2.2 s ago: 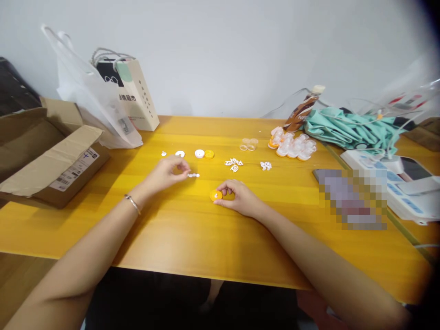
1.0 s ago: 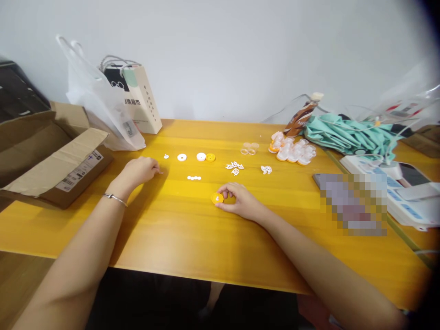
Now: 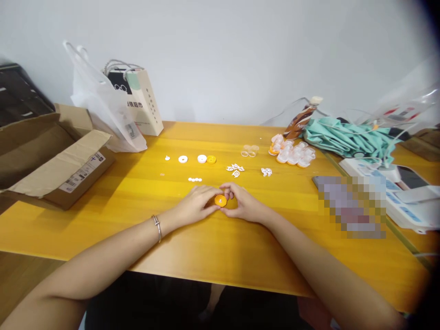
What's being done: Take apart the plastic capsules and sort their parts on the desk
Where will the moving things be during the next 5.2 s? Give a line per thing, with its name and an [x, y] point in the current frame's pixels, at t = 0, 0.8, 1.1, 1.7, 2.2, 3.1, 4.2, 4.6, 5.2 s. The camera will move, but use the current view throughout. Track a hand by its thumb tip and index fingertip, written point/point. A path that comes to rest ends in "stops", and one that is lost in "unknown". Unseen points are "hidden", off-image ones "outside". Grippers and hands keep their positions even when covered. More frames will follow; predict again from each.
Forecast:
yellow plastic disc: [221, 200] [174, 160] stops
small round white plastic piece: hidden [220, 201] [220, 201] [220, 201] [220, 201] [220, 201] [165, 160] [152, 159] [155, 157]
left hand: [221, 207]/[227, 195] [175, 161]/[175, 161] [173, 160]/[173, 157] [160, 157]/[162, 157] [188, 166]/[192, 159] [218, 187]/[222, 183] [166, 162]/[165, 161] [152, 160]/[149, 159] [154, 159]/[154, 158]

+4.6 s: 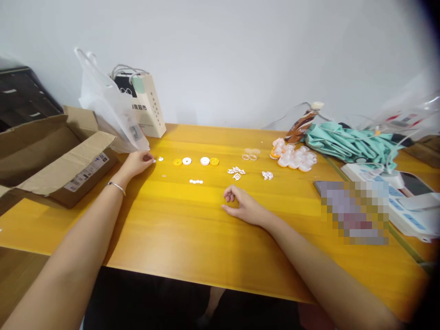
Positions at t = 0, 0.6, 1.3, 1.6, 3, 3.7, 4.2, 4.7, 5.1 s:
white round capsule base: hidden hidden hidden [292, 163] [227, 197] [219, 202] stops
clear capsule dome lid: hidden hidden hidden [292, 160] [228, 194] [219, 199] stops
left hand: [154, 161]/[151, 160] [156, 160]/[156, 160] [158, 160]/[156, 156] [157, 160]/[156, 156] [188, 174]/[192, 167] [221, 206]/[224, 198] [222, 205]/[217, 199] [221, 218]/[217, 195] [221, 212]/[220, 200]
right hand: [224, 206]/[225, 199] [225, 205]/[225, 200] [278, 166]/[290, 151] [282, 164]/[285, 157] [219, 205]/[227, 193] [221, 209]/[224, 206] [216, 211]/[222, 209] [217, 212]/[227, 202] [219, 214]/[228, 204]

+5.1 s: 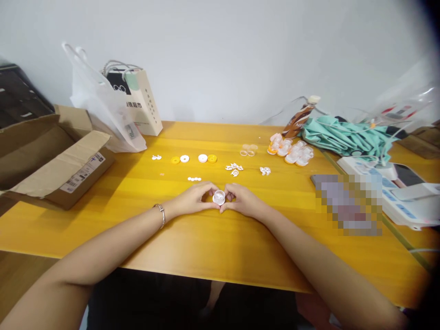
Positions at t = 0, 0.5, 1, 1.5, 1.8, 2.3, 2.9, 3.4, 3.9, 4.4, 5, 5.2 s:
clear capsule dome lid: [219, 196] [219, 195] [219, 197] [220, 198] [220, 198] [221, 196] [220, 197] [220, 197] [248, 166] [266, 154] [261, 152] [260, 152]
right hand: [218, 210]/[227, 201] [214, 201]/[225, 190] [214, 204]/[221, 182] [215, 204]/[223, 193] [213, 206]/[218, 184] [213, 201]/[219, 192] [216, 206]/[219, 192] [213, 204]/[218, 193] [247, 171]/[257, 160] [265, 153]/[275, 147] [259, 154]/[270, 147] [234, 179]/[235, 177]

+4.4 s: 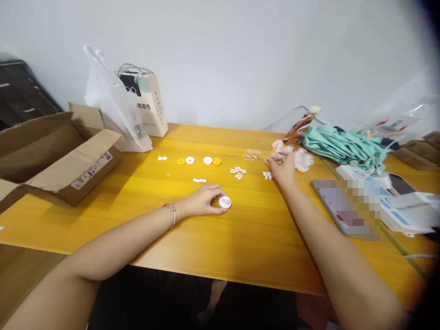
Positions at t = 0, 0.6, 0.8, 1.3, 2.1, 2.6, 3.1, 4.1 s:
white round capsule base: [225, 203] [226, 200] [225, 198] [224, 199] [220, 216] [216, 223] stops
white plastic inner hub: [225, 201] [226, 198] [225, 196] [225, 196] [230, 199] [222, 212] [222, 214] [225, 215]
left hand: [226, 209]/[226, 202] [226, 210]/[228, 202] [227, 205]/[229, 200] [228, 205]/[228, 199] [219, 228]/[228, 208] [222, 219]/[227, 209] [220, 219]/[226, 211] [220, 217]/[224, 217]
right hand: [267, 158]/[277, 152] [263, 159]/[273, 152] [239, 182]/[240, 179] [225, 197]/[221, 195] [226, 206]/[233, 197] [222, 221]/[222, 214] [226, 217]/[220, 210] [223, 215]/[219, 212]

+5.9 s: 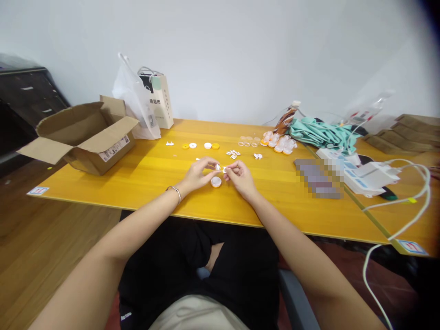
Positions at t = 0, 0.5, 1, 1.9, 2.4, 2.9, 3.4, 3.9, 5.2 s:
small white plastic clip: [225, 170] [240, 156] [231, 158] [238, 155] [238, 155] [238, 155] [238, 155] hidden hidden
right hand: [224, 168]/[229, 169] [241, 156]/[243, 156] [231, 152]/[231, 155] [217, 169]/[221, 167] [219, 170]/[216, 172] [217, 170]/[216, 171] [217, 171]/[216, 171] [217, 170]/[214, 170] [217, 165]/[214, 168]

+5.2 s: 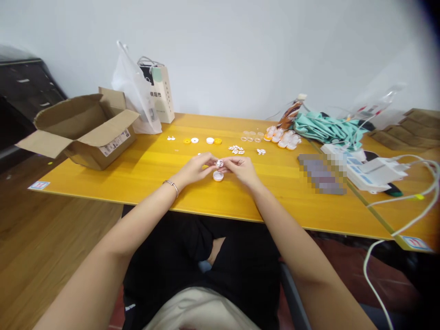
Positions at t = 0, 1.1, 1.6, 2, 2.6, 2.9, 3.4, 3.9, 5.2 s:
white plastic inner hub: [219, 164] [217, 164] [212, 161] [212, 160] [214, 157] [209, 155] [217, 165] [272, 151] [268, 152]
small white plastic clip: hidden [220, 165] [245, 149] [237, 150] [237, 149] [241, 151] stops
left hand: [216, 167]/[217, 164] [218, 170]/[216, 166] [214, 164]/[213, 165] [212, 162]/[214, 161] [209, 158]/[215, 155] [210, 155]/[212, 148] [214, 167]/[218, 158] [214, 166]/[217, 160] [219, 180]/[219, 174]
right hand: [221, 160]/[218, 164] [218, 163]/[221, 166] [245, 146]/[243, 147] [238, 148]/[238, 149] [238, 143]/[233, 150] [216, 157]/[215, 154] [220, 166]/[220, 166] [276, 150]/[274, 152] [220, 181]/[220, 175]

